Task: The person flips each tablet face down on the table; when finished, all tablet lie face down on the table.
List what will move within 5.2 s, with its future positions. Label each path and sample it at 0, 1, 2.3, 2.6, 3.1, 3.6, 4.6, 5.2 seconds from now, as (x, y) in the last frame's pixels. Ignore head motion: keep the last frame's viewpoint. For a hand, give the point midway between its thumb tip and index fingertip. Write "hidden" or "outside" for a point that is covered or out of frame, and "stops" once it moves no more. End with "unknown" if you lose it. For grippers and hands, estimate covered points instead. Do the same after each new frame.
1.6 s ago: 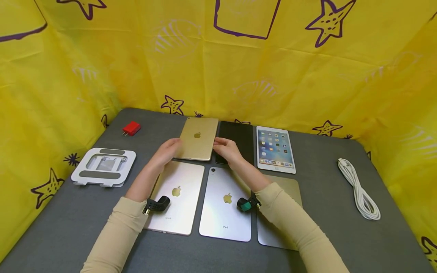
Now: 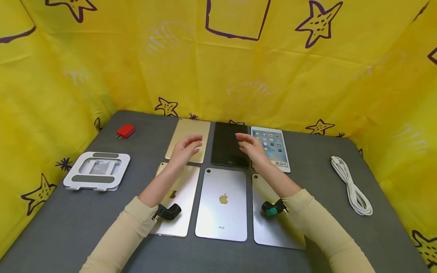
dark gray tablet with black screen: (229, 143) (231, 144) (225, 136) (225, 136) (227, 135) (229, 135) (235, 137) (235, 142)
left hand: (198, 140) (209, 147) (215, 137) (220, 135) (224, 136) (227, 137) (221, 151) (217, 151)

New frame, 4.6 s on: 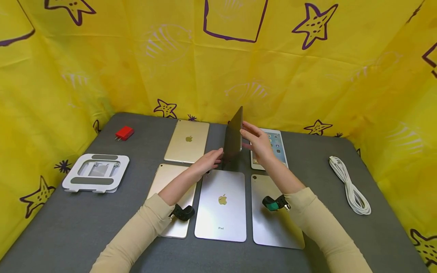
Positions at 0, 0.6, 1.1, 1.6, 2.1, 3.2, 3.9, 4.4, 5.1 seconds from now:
dark gray tablet with black screen: (234, 138) (234, 143) (229, 145) stops
left hand: (220, 152) (215, 151) (211, 150) (213, 151) (212, 150) (239, 153) (252, 157) (251, 154) (253, 153)
right hand: (240, 125) (249, 137) (246, 146) (245, 149) (243, 150) (271, 145) (287, 159) (285, 160) (278, 161)

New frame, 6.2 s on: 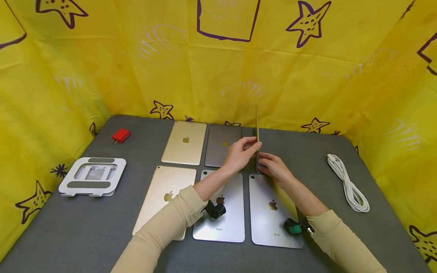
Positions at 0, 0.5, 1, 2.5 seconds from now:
gold tablet with white front: (257, 140) (260, 140) (262, 139) (270, 146)
left hand: (258, 141) (260, 141) (263, 142) (253, 157)
right hand: (257, 157) (260, 149) (262, 123) (286, 143)

